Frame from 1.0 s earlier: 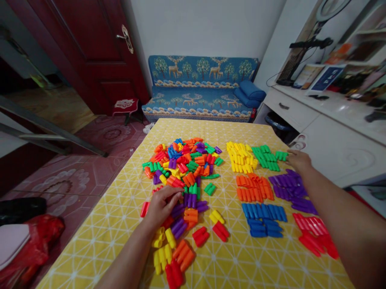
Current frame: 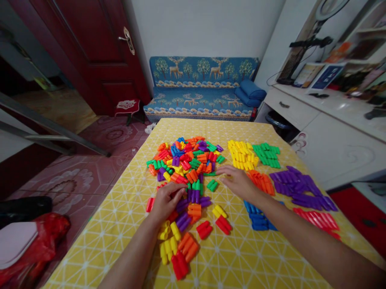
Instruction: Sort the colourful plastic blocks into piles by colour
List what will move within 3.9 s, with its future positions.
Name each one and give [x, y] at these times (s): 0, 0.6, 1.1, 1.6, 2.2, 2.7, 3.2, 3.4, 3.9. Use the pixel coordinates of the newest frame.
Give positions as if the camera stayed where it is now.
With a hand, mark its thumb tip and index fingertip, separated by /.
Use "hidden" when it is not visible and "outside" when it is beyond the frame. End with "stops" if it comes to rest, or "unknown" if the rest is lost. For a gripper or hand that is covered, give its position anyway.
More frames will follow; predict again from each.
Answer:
green plastic block: [212, 185] [213, 188] [218, 189] [286, 150] hidden hidden hidden hidden hidden
left hand: [184, 190]/[187, 188] [184, 190]/[188, 188] [184, 190]/[187, 188] [184, 189]/[187, 187] [184, 189]/[187, 188] [184, 189]/[187, 187] [184, 190]/[187, 188] [184, 190]/[187, 188] [189, 196]/[188, 182]
right hand: [223, 176]/[217, 172] [212, 192]/[208, 182] [216, 190]/[213, 184] [283, 152]/[285, 153] unknown

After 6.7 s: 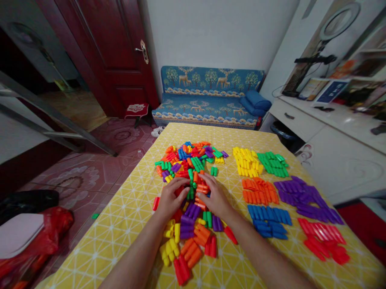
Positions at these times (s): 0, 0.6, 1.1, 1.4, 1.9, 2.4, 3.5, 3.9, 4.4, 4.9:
orange plastic block: hidden hidden hidden hidden [201, 213] [205, 214] [256, 198] [255, 199] [253, 197] [250, 196]
left hand: [189, 187]/[192, 183] [197, 200]/[209, 190] [194, 182]/[192, 184] [203, 200]/[192, 204] [204, 209]/[192, 211] [206, 205]/[200, 208] [201, 202]/[199, 205] stops
right hand: [200, 192]/[198, 175] [213, 229]/[217, 203] [201, 210]/[205, 193] [205, 209]/[205, 193] [205, 216]/[198, 202] [209, 211]/[208, 209] [257, 195]/[264, 203] [248, 197]/[260, 195] [250, 197]/[261, 189] [240, 193]/[246, 186]

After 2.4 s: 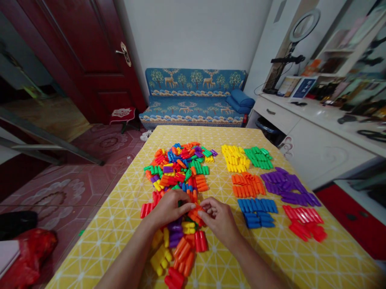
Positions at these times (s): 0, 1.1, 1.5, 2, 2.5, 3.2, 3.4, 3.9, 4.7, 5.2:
orange plastic block: [196, 214] [244, 192] [244, 193] [242, 192] [238, 190] [240, 190] [240, 190] [240, 190] hidden hidden
orange plastic block: [201, 179] [201, 179] [201, 179] [201, 179] [201, 179] [202, 186] [204, 186] [193, 194] [258, 183] [258, 178]
orange plastic block: [203, 187] [203, 187] [203, 187] [203, 187] [203, 187] [204, 190] [206, 197] [212, 219] stops
left hand: [197, 205]/[192, 209] [193, 202]/[191, 206] [192, 203]/[191, 206] [192, 203]/[191, 206] [192, 203]/[190, 205] [191, 201]/[192, 193] [190, 198]/[193, 189] [190, 198]/[194, 189] [191, 199]/[195, 197] [190, 198]/[194, 197]
right hand: [201, 210]/[200, 209] [245, 189]/[252, 196] [237, 192]/[248, 189] [239, 191]/[249, 183] [230, 189]/[235, 181] [205, 191]/[201, 181] [204, 189]/[201, 183] [195, 196]/[197, 194] [256, 184]/[262, 182] [256, 177]/[256, 174]

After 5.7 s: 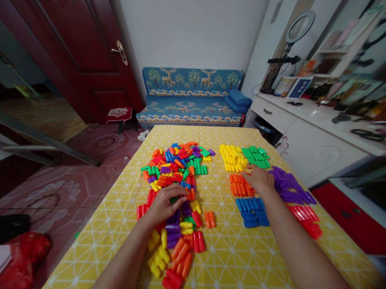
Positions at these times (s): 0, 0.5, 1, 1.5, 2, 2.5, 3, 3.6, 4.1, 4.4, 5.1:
orange plastic block: [249, 173] [263, 176] [258, 181] [256, 181] [255, 181] [255, 181] [255, 181] hidden hidden hidden hidden
orange plastic block: [191, 195] [191, 195] [191, 195] [191, 195] [191, 195] [188, 195] [186, 194] [253, 187] [272, 191] [268, 185] [252, 174]
left hand: [187, 198]/[191, 196] [186, 198]/[190, 196] [186, 198]/[190, 196] [186, 198]/[190, 196] [186, 197]/[189, 195] [186, 198]/[189, 190] [186, 198]/[185, 189] [189, 201]/[191, 189] [189, 199]/[191, 193] [189, 199]/[191, 196] [188, 198]/[192, 197]
right hand: [244, 172]/[249, 168] [266, 173]/[270, 173] [260, 182]/[261, 180] [263, 182]/[262, 181] [262, 181]/[265, 179] [197, 202]/[183, 195] [190, 198]/[189, 187] [251, 192]/[255, 183] [273, 193]/[275, 185] [268, 187]/[272, 179] [252, 176]/[254, 169]

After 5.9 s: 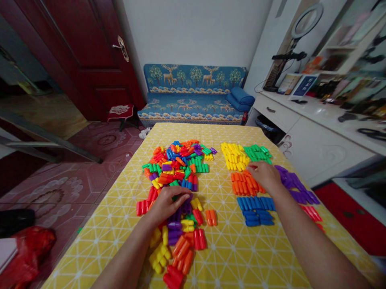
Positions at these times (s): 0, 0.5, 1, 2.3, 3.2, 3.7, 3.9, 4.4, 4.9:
blue plastic block: [186, 185] [186, 185] [193, 181] hidden [202, 184] stops
red plastic block: hidden hidden hidden [169, 181] [190, 190] [212, 192] [260, 203] [306, 211] [301, 211]
left hand: [188, 196]/[192, 194] [171, 181]/[169, 171] [176, 183]/[179, 175] [167, 186]/[172, 171] [180, 189]/[186, 187] [177, 183]/[177, 176] [176, 184]/[177, 177] [177, 183]/[178, 178] [176, 186]/[177, 177]
right hand: [248, 167]/[248, 167] [191, 192]/[194, 175] [193, 188]/[191, 184] [192, 198]/[188, 184] [194, 192]/[192, 180] [210, 196]/[207, 187] [258, 205]/[257, 198] [316, 217]/[306, 206] [242, 207]/[234, 201]

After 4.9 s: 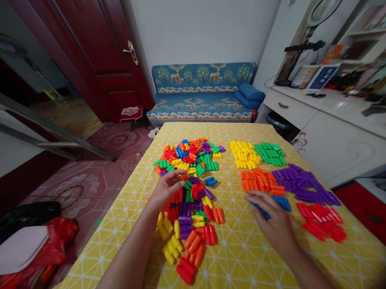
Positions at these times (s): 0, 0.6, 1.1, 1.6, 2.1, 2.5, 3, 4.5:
red plastic block: [196, 190] [204, 195] [246, 191] [278, 204] [317, 218] hidden hidden hidden
left hand: [186, 182]/[187, 174] [198, 202]/[202, 190] [196, 198]/[200, 192] [196, 196]/[200, 191] [178, 180]/[180, 177] [165, 257]/[170, 201] [181, 209]/[184, 188] [220, 154]/[220, 143]
right hand: [253, 205]/[245, 198] [205, 200]/[200, 185] [247, 196]/[248, 187] unknown

